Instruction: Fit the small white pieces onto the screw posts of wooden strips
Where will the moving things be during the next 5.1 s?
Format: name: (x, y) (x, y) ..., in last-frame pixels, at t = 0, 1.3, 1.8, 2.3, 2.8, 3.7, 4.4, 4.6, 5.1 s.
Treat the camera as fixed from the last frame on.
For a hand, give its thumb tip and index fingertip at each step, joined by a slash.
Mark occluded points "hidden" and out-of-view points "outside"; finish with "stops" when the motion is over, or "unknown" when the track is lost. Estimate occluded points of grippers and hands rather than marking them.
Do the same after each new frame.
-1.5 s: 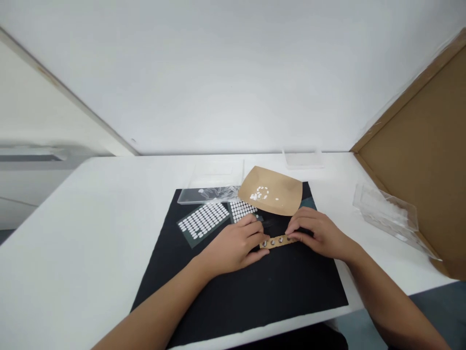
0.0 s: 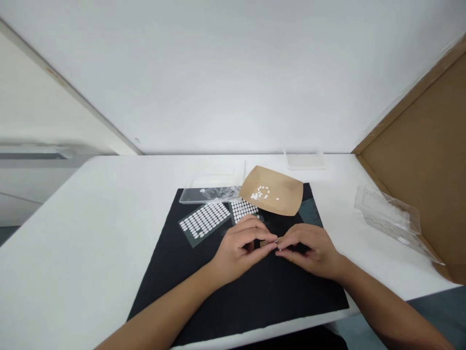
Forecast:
left hand: (275, 245)/(278, 240) (276, 245)/(274, 250) (275, 239)/(273, 249) (277, 247)/(273, 246) (278, 256)/(280, 257) (273, 249)/(276, 254) (275, 245)/(274, 251) (274, 243)/(274, 246) (278, 239)/(273, 244)
right hand: (279, 254)/(278, 250) (282, 251)/(284, 254) (283, 251)/(285, 250) (282, 247)/(279, 250) (283, 250)/(281, 251) (281, 247)/(279, 250) (282, 247)/(278, 244) (283, 244)/(277, 241) (283, 240)/(277, 240)

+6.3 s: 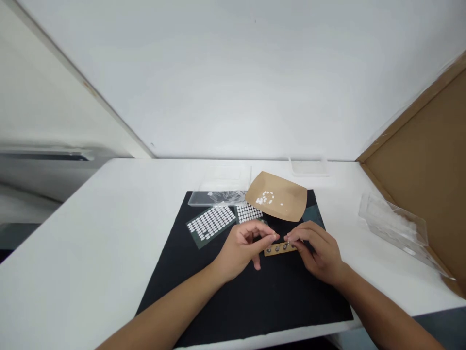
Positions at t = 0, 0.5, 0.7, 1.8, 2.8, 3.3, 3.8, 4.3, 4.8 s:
left hand: (278, 238)/(274, 237) (272, 234)/(268, 236) (257, 215)/(258, 215) (249, 201)/(251, 198) (279, 257)/(276, 253) (276, 251)/(275, 249) stops
right hand: (296, 239)/(288, 240) (299, 237)/(293, 238) (298, 238)/(292, 238) (293, 238)/(290, 234) (298, 243)/(296, 245) (296, 245)/(295, 246) (298, 245)/(297, 247) (297, 245)/(297, 247) (288, 252)/(289, 245)

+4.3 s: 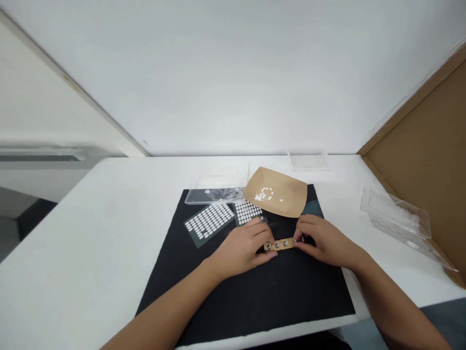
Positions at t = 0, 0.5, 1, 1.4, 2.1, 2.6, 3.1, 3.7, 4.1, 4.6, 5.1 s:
left hand: (276, 252)/(273, 246) (277, 251)/(273, 247) (277, 252)/(272, 247) (277, 252)/(272, 246) (280, 253)/(288, 245) (281, 248)/(287, 248) (280, 243)/(284, 240) (279, 244)/(281, 251) (280, 246)/(275, 256) (280, 247)/(277, 245) (280, 245)/(278, 245)
right hand: (298, 241)/(298, 244) (289, 249)/(289, 241) (287, 243)/(288, 243) (288, 241)/(287, 239) (286, 254)/(289, 239) (282, 266)/(288, 250) (283, 256)/(286, 256) (283, 260)/(284, 263) (284, 259)/(285, 259) stops

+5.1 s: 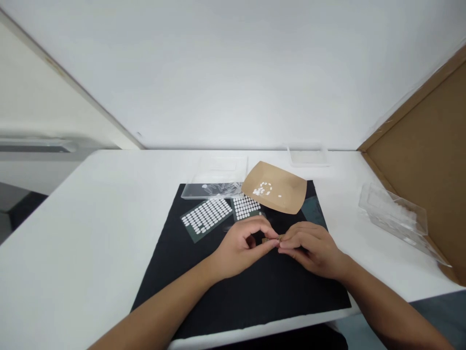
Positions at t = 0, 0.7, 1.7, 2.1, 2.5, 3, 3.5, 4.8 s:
small metal screw post: (280, 241) (278, 251) (279, 248) (278, 242) (278, 241) (279, 246) (276, 247) (279, 250)
left hand: (278, 241)/(276, 241) (278, 252)/(277, 259) (279, 251)/(277, 251) (277, 243)/(274, 239) (277, 241)/(278, 243) (274, 244)/(278, 251) (272, 251)/(274, 255) (276, 251)/(277, 258)

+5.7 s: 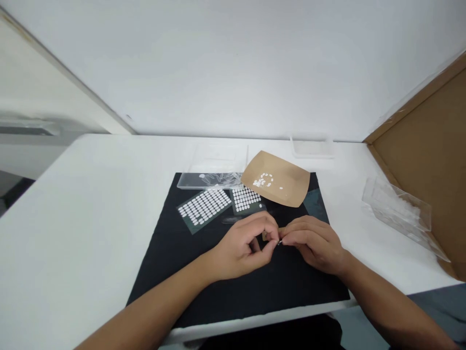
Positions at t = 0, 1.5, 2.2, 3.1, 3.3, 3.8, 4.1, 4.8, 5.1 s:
small metal screw post: (280, 242) (284, 237) (283, 239) (280, 240) (280, 241) (289, 240) (290, 227) (290, 227) (287, 231)
left hand: (275, 243)/(277, 246) (274, 234)/(276, 236) (283, 245)/(282, 240) (282, 236)/(275, 245) (283, 235)/(276, 244) (268, 216)/(265, 222) (270, 219)/(264, 221) stops
right hand: (291, 240)/(283, 244) (289, 234)/(285, 236) (287, 234)/(281, 234) (288, 238)/(282, 241) (288, 238)/(284, 242) (291, 234)/(284, 238) (295, 224)/(291, 226) (291, 227)/(293, 230) (287, 231)/(289, 232)

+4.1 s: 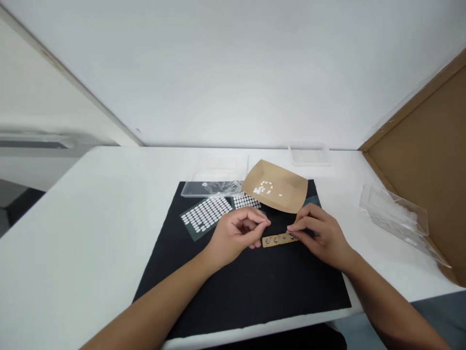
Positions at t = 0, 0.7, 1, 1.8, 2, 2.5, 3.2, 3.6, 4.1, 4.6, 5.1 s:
left hand: (270, 225)/(264, 227) (268, 224)/(261, 226) (270, 226)/(264, 227) (274, 231)/(265, 235) (271, 224)/(261, 236) (261, 214)/(256, 231) (274, 198)/(270, 203) (276, 187)/(281, 185) (263, 215)/(274, 214) (278, 243)/(280, 244) (281, 240)/(284, 240)
right hand: (294, 229)/(290, 231) (291, 232)/(292, 235) (287, 237)/(289, 238) (279, 243)/(285, 239) (279, 244)/(286, 239) (287, 240)/(286, 239) (287, 240)/(287, 239) (286, 240)/(286, 238) (286, 240)/(286, 238) (287, 240)/(286, 239) (286, 246)/(284, 236)

